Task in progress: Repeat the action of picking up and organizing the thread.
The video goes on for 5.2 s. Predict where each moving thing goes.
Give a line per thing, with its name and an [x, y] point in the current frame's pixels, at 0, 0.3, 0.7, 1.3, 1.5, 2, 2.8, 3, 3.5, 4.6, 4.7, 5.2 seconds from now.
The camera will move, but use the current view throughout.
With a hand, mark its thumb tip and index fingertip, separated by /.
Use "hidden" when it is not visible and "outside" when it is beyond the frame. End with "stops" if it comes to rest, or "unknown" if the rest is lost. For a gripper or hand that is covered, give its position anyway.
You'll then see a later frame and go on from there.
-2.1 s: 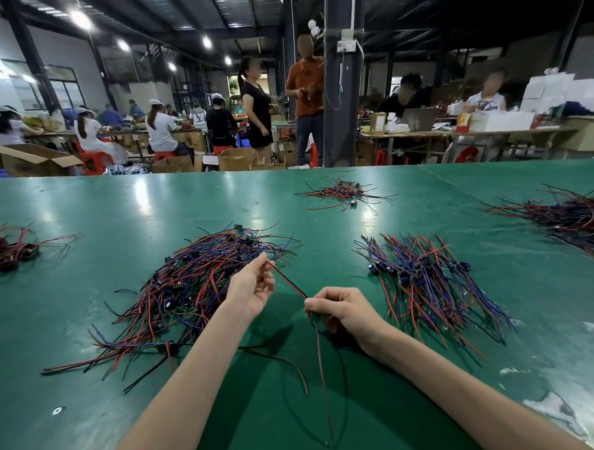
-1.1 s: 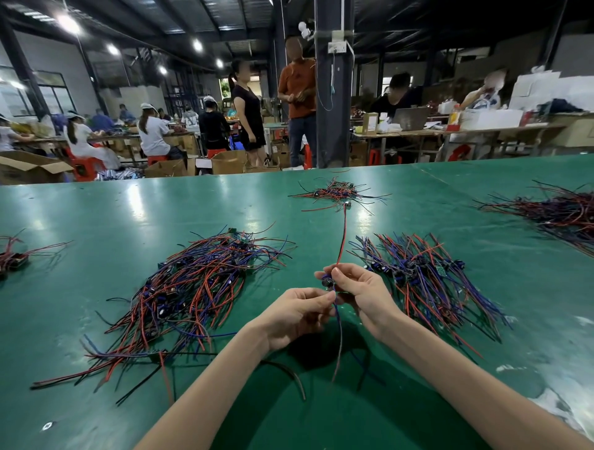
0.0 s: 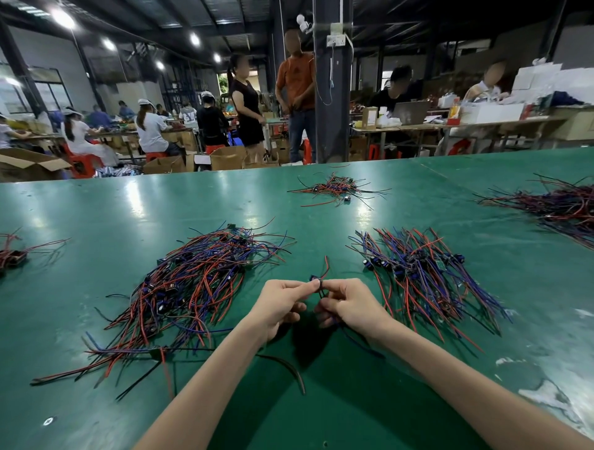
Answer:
small module with red and blue wires: [317, 282] [310, 275] [309, 270] [298, 270] [280, 263] [262, 260] [305, 271] [299, 270] [259, 263] [294, 268] [285, 267] [296, 269]
left hand: [321, 282]/[319, 291] [321, 279]/[324, 287] [321, 280]/[326, 281] [312, 274]/[314, 276] [294, 265]/[294, 267] [276, 260]/[277, 264] [319, 278]/[318, 286] [312, 275]/[311, 281] [273, 262]/[273, 266] [307, 272]/[310, 273] [299, 270]/[302, 271] [309, 273]/[311, 276]
right hand: [323, 303]/[305, 290] [314, 297]/[324, 282] [312, 293]/[312, 300] [310, 297]/[307, 308] [305, 305]/[302, 318] [298, 310]/[295, 325] [306, 296]/[309, 305] [308, 298]/[310, 306] [297, 316]/[300, 323] [304, 299]/[311, 304] [303, 303]/[308, 308] [301, 296]/[309, 305]

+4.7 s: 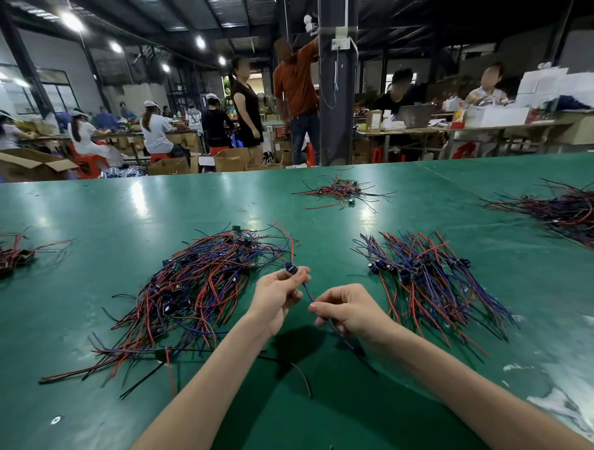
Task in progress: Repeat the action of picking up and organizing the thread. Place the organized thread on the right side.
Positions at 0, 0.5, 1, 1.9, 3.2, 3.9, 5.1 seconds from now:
small module with red and blue wires: [291, 269] [302, 272] [281, 266] [271, 263] [385, 216] hidden hidden
left hand: [305, 272]/[308, 273] [315, 276]/[317, 279] [294, 266]/[295, 267] [285, 261]/[285, 262] [321, 278]/[323, 276] [260, 283]/[275, 276] [228, 259]/[225, 265]
right hand: [309, 305]/[314, 311] [307, 299]/[314, 308] [311, 313]/[310, 320] [333, 289]/[324, 291] [390, 233]/[382, 238] [392, 266]/[404, 260] [355, 283]/[363, 271]

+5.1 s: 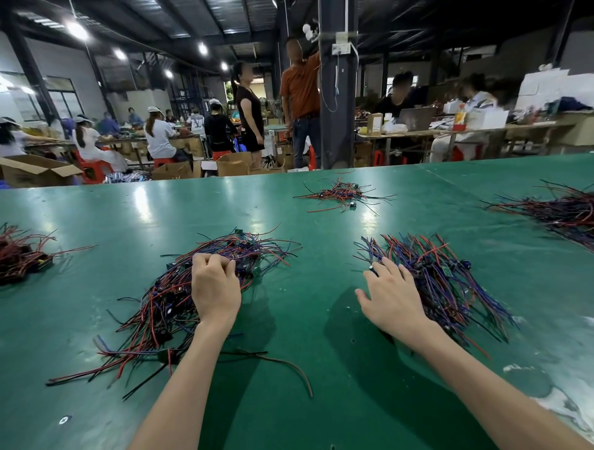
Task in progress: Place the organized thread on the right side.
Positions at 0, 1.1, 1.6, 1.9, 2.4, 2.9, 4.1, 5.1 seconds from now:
small module with red and blue wires: hidden hidden [243, 268] [252, 240] [315, 279] [323, 287] [381, 249] [335, 319]
left hand: [230, 262]/[227, 268] [237, 260]/[231, 255] [253, 268]/[247, 264] [258, 241]/[254, 226] [326, 281]/[329, 257] [336, 295]/[335, 251] [315, 350]/[312, 328] [331, 295]/[330, 295]
right hand: [355, 285]/[364, 274] [344, 294]/[345, 281] [340, 296]/[339, 281] [336, 295]/[333, 278] [330, 277]/[323, 274] [335, 276]/[335, 273] [383, 241]/[393, 239] [325, 311]/[322, 306]

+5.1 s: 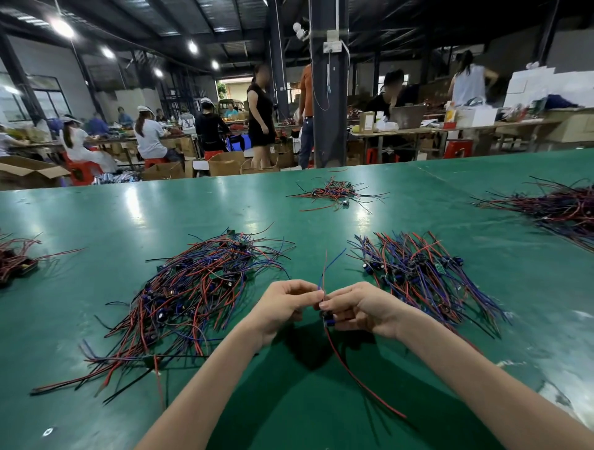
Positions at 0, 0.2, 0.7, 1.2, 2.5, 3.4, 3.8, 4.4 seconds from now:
left hand: [324, 295]/[323, 296] [323, 294]/[321, 291] [322, 292]/[325, 288] [315, 277]/[312, 280] [315, 276]/[320, 293] [315, 286]/[311, 287] [279, 269]/[275, 274] [264, 261]/[271, 268]
right hand: [318, 312]/[315, 306] [316, 309]/[316, 306] [314, 310]/[313, 310] [318, 301]/[317, 304] [311, 301]/[316, 306] [311, 313]/[324, 314] [307, 320]/[320, 321] [306, 318]/[318, 321]

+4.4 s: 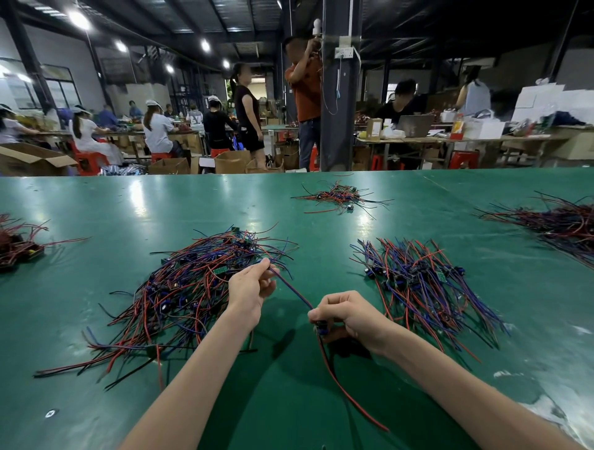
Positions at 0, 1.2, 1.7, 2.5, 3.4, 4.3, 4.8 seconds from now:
small module with red and blue wires: [322, 327] [320, 281] [314, 276] [287, 268] [299, 271] [277, 263] [308, 275]
left hand: [268, 259]/[275, 267] [328, 291]/[332, 297] [322, 284]/[323, 293] [295, 272]/[299, 279] [306, 277]/[309, 285] [286, 267]/[288, 272] [319, 282]/[321, 290]
right hand: [308, 317]/[319, 321] [327, 275]/[323, 297] [309, 308]/[308, 313] [297, 325]/[295, 331] [311, 301]/[311, 319] [307, 332]/[311, 333] [312, 301]/[312, 316]

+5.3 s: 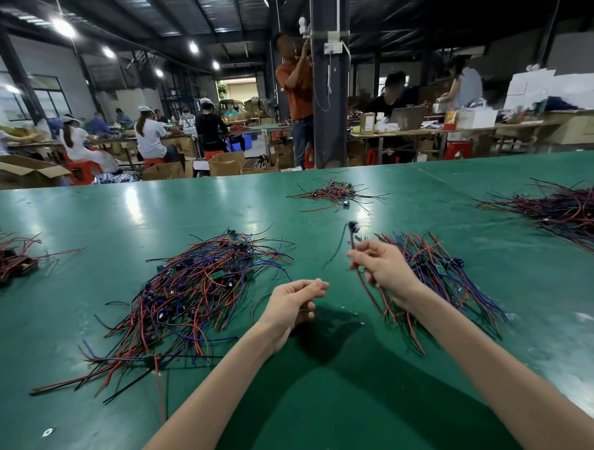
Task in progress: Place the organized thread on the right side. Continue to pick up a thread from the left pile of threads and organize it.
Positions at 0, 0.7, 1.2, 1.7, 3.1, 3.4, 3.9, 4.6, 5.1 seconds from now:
small module with red and blue wires: [354, 228] [405, 270] hidden hidden hidden hidden hidden hidden hidden
small module with red, blue and black wires: hidden hidden hidden hidden [328, 282] [339, 273] [352, 286] [336, 312] [334, 308]
left hand: [322, 284]/[329, 289] [316, 291]/[324, 296] [227, 287]/[232, 273] [215, 278]/[213, 267] [326, 292]/[328, 268] [319, 292]/[320, 279] [323, 276]/[328, 299] [322, 288]/[325, 284] [314, 282]/[321, 283]
right hand: [349, 255]/[349, 254] [408, 280]/[415, 289] [378, 276]/[390, 268] [345, 292]/[347, 279] [329, 272]/[328, 275] [340, 263]/[339, 267] [342, 274]/[340, 277] [322, 300]/[318, 307] [320, 298]/[317, 306]

